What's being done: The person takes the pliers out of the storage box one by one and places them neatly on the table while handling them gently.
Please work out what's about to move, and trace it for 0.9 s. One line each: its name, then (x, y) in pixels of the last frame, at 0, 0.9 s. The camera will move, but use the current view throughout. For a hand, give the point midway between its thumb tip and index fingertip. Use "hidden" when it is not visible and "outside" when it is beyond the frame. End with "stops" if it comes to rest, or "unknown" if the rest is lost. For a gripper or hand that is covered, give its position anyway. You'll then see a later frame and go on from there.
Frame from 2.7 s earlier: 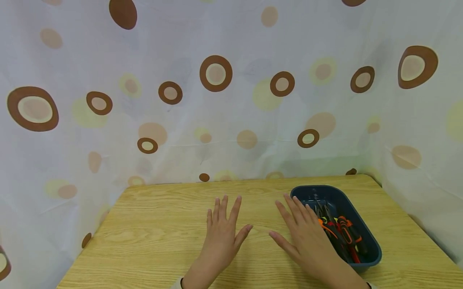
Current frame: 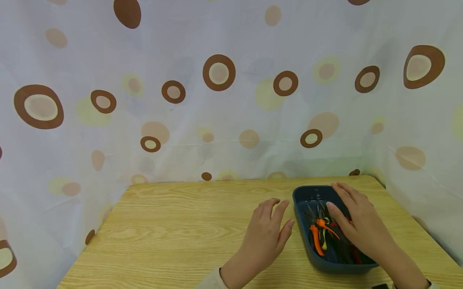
right hand: (330, 191) (348, 193)

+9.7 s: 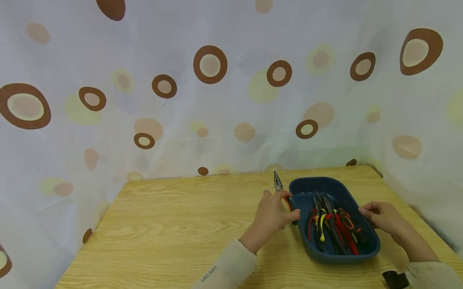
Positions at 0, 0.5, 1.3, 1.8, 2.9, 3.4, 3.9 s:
long-nose pliers with bright orange and gray handles: (282, 199) (280, 211) (285, 220) (288, 219) hidden hidden (287, 220)
left hand: (299, 202) (295, 215) (297, 229) (301, 230) unknown

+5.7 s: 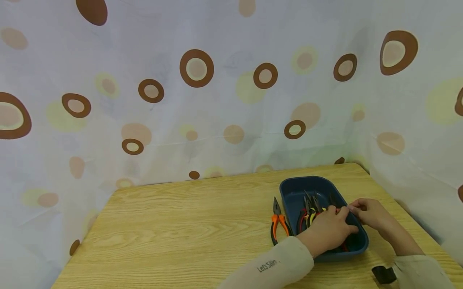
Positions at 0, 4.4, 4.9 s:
black long-nose pliers with orange accents: hidden (312, 193) (285, 187)
left hand: (353, 229) (314, 204) (290, 197)

